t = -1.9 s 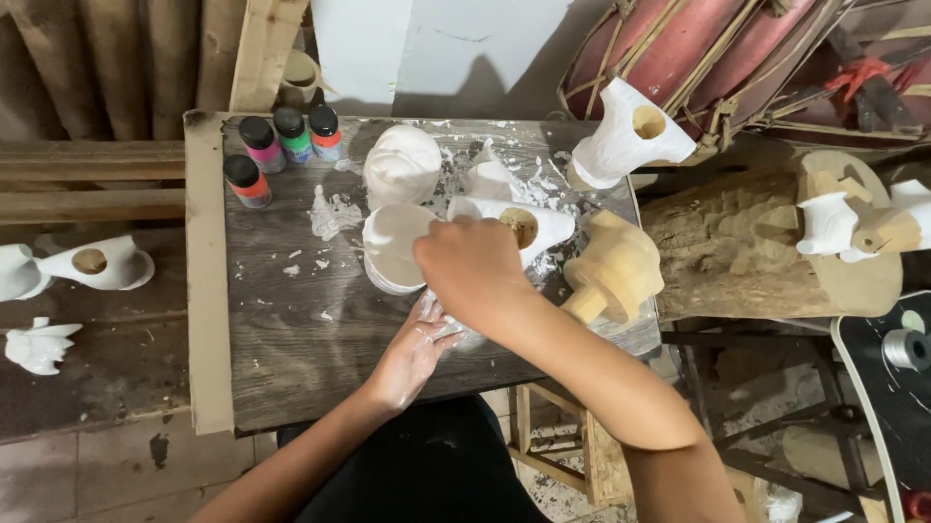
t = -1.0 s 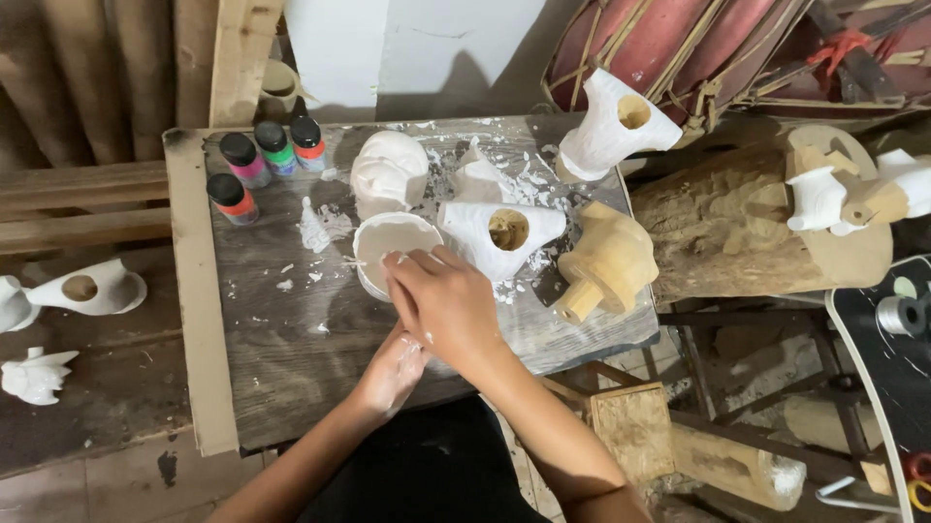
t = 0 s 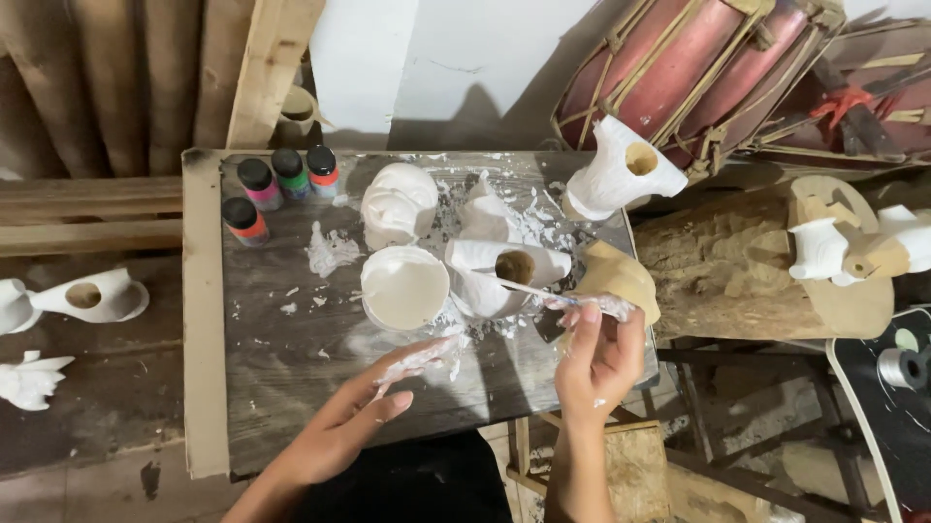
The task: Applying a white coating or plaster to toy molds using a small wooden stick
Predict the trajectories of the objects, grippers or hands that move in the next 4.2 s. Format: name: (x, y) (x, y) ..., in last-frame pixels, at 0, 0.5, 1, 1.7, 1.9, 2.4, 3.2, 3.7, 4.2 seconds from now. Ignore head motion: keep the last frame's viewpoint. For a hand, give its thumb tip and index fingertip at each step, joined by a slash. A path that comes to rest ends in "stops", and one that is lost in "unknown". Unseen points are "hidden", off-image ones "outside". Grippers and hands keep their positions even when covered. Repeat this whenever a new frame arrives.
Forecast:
thin plaster-covered brush stick: (545, 295) (540, 303) (545, 317) (565, 308) (567, 302) (564, 289) (560, 281) (478, 296) (478, 273)
left hand: (410, 390)/(447, 339) (385, 379)/(405, 328) (381, 372)/(399, 318) (411, 365)/(414, 303) (436, 357)/(426, 293) (467, 339)/(428, 264) (463, 342)/(423, 260) (434, 367)/(402, 274) (390, 351)/(402, 286)
right hand: (593, 310)/(588, 313) (578, 325)/(574, 317) (575, 337)/(571, 330) (599, 326)/(596, 317) (598, 317)/(594, 309) (600, 302)/(594, 290) (581, 290)/(575, 285) (491, 306)/(486, 293) (424, 312)/(433, 314)

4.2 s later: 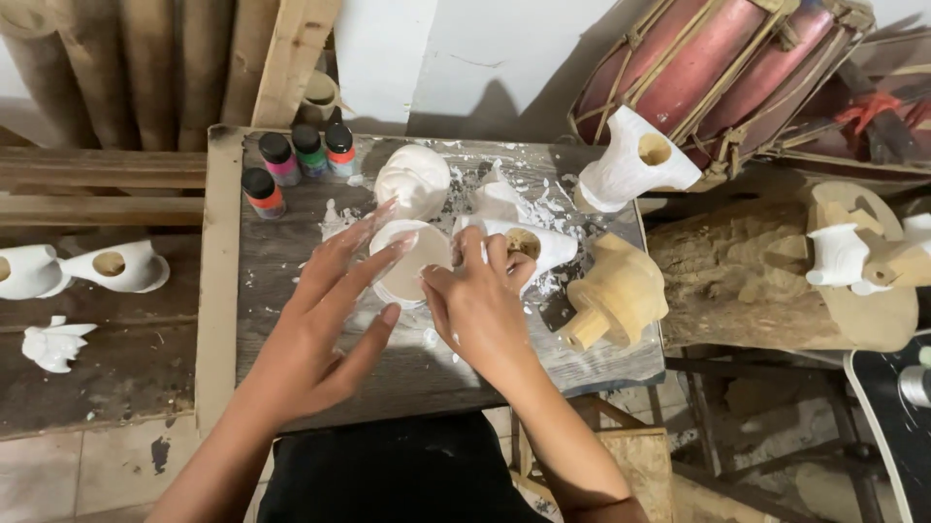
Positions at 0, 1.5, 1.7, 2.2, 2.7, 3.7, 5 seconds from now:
thin plaster-covered brush stick: (484, 251) (569, 246) (563, 247) (564, 240) (566, 259) (572, 264) (562, 250)
left hand: (392, 309)/(406, 244) (423, 312)/(423, 255) (420, 308)/(423, 252) (421, 306)/(423, 249) (421, 306)/(423, 250) (423, 307)/(424, 250) (416, 308)/(421, 252)
right hand: (430, 287)/(438, 289) (615, 254)/(605, 250) (610, 255)/(596, 262) (611, 248)/(596, 253) (619, 269)/(610, 264) (629, 275)/(620, 271) (614, 257)/(602, 259)

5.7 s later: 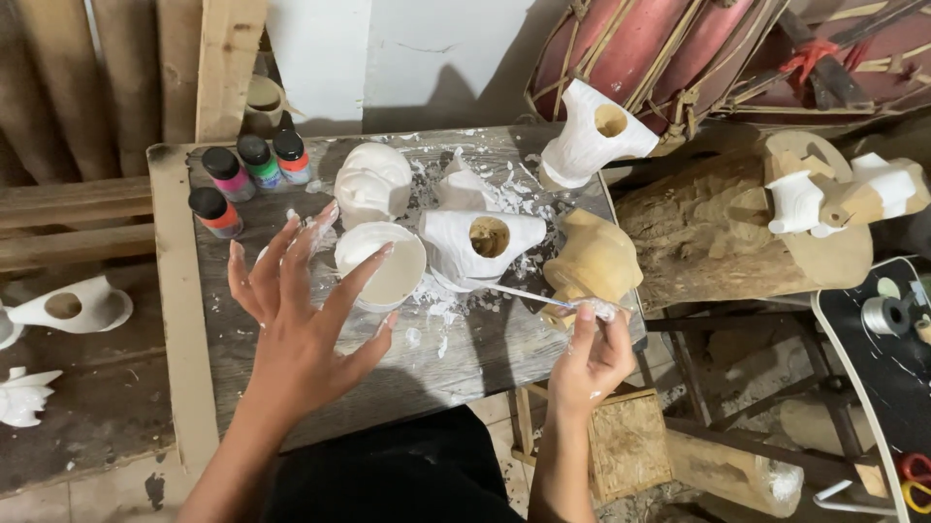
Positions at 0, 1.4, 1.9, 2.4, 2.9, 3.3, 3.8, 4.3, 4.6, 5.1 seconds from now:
thin plaster-covered brush stick: (541, 298) (523, 307) (534, 307) (559, 295) (571, 284) (573, 270) (597, 247) (608, 229) (576, 223) (561, 242)
left hand: (391, 312)/(388, 258) (396, 320)/(392, 269) (377, 315)/(370, 255) (399, 308)/(397, 246) (416, 315)/(413, 252) (449, 291)/(458, 242) (456, 265)/(490, 247) (461, 260)/(484, 249) (434, 242)/(449, 220) (371, 250)/(358, 249)
right hand: (588, 309)/(576, 310) (561, 323)/(547, 320) (576, 321)/(563, 323) (603, 306)/(591, 308) (619, 292)/(608, 289) (619, 272)/(601, 269) (643, 243)/(626, 243) (661, 224)/(643, 229) (632, 214)/(609, 218) (422, 276)/(409, 275)

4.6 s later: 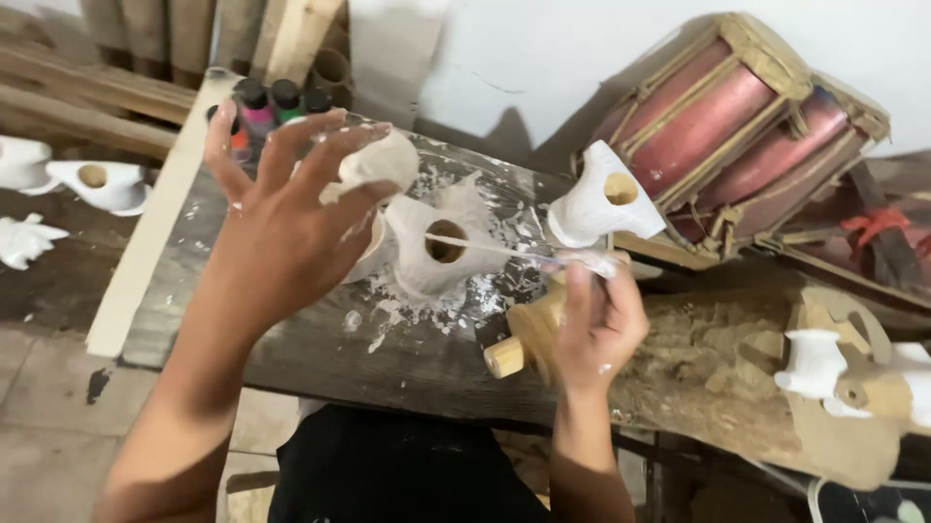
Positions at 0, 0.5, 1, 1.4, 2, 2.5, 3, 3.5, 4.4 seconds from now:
thin plaster-covered brush stick: (524, 254) (503, 268) (482, 281) (466, 291) (488, 324) (466, 330) (470, 337) (497, 330) (499, 324)
left hand: (378, 216)/(393, 196) (318, 199)/(303, 191) (309, 184)/(278, 182) (325, 195)/(292, 195) (353, 205)/(404, 234) (396, 224)/(403, 252) (392, 220)/(396, 254) (404, 227)/(402, 252) (402, 238)/(399, 261)
right hand: (580, 266)/(561, 264) (374, 259)/(364, 254) (358, 238)/(346, 265) (517, 317)/(506, 309) (532, 353)/(527, 347) (499, 357)/(494, 346) (501, 365)/(494, 354) (535, 359)/(526, 350) (535, 339)/(525, 328)

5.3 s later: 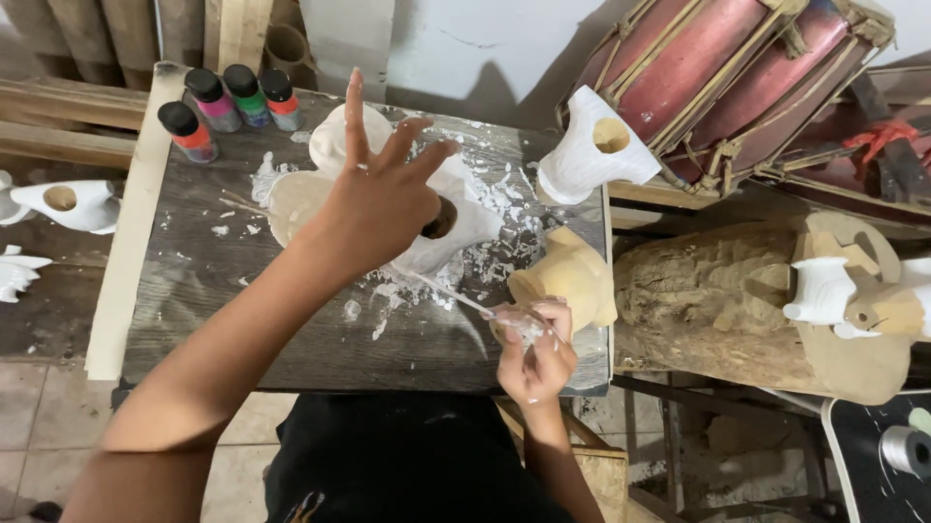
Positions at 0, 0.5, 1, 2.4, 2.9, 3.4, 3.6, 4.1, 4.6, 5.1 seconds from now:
white-coated wooden torso figure: (451, 230) (451, 230) (451, 230) (451, 230) (451, 230) (451, 230) (451, 230) (451, 230) (432, 235) (418, 221)
thin plaster-covered brush stick: (468, 302) (440, 302) (420, 306) (487, 313) (496, 302) (505, 302) (510, 304) (523, 311) (531, 305) (553, 303)
left hand: (405, 196)/(398, 228) (406, 207)/(394, 231) (399, 208)/(386, 238) (419, 232)/(398, 248) (402, 216)/(386, 233) (421, 224)/(405, 244) (412, 235)/(402, 250) (396, 223)/(394, 248) (389, 216)/(394, 246) (376, 193)/(419, 205)
right hand: (507, 329)/(503, 317) (461, 330)/(450, 316) (436, 336)/(433, 325) (507, 329)/(492, 321) (521, 321)/(508, 312) (537, 316)/(525, 306) (540, 320)/(531, 309) (549, 323)/(542, 314) (566, 321)/(560, 308) (594, 323)/(588, 314)

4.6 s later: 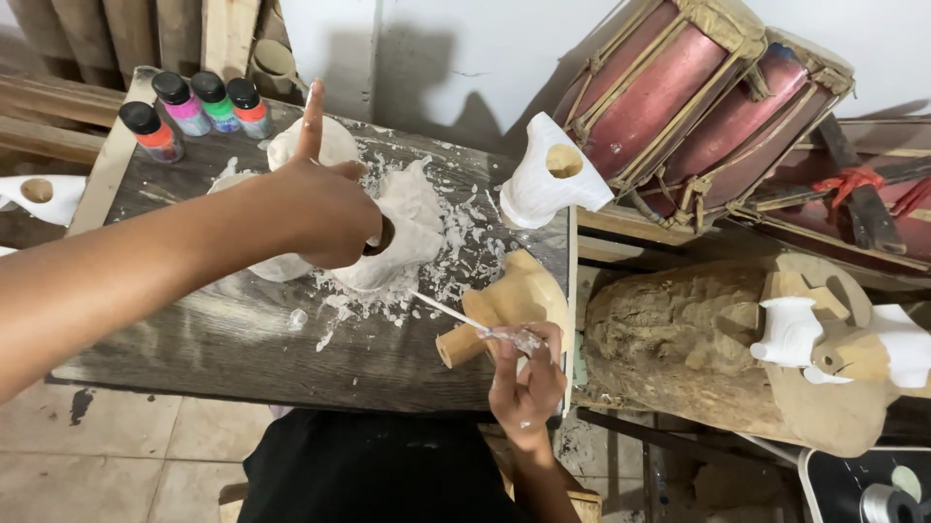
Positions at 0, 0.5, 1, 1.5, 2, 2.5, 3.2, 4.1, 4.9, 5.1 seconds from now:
white-coated wooden torso figure: (388, 248) (374, 235) (459, 140) (459, 159) (435, 166) (398, 173) (358, 195) (357, 205) (345, 207) (344, 199)
thin plaster-covered brush stick: (477, 324) (502, 325) (578, 325) (575, 272) (556, 273) (515, 232) (506, 200) (516, 165) (518, 221) (495, 243)
left hand: (327, 222)/(335, 253) (311, 197)/(364, 215) (415, 67)/(435, 100) (426, 65)/(459, 115) (368, 58)/(416, 115) (330, 58)/(374, 116) (292, 67)/(317, 129) (277, 75)/(323, 136) (263, 81)/(317, 144) (264, 81)/(316, 137)
right hand: (510, 343)/(507, 329) (542, 347)/(537, 338) (633, 363)/(630, 354) (621, 309)/(619, 297) (607, 314)/(602, 301) (569, 257)/(565, 253) (570, 210)/(565, 207) (587, 174)/(591, 163) (604, 263)/(597, 256) (583, 292)/(570, 285)

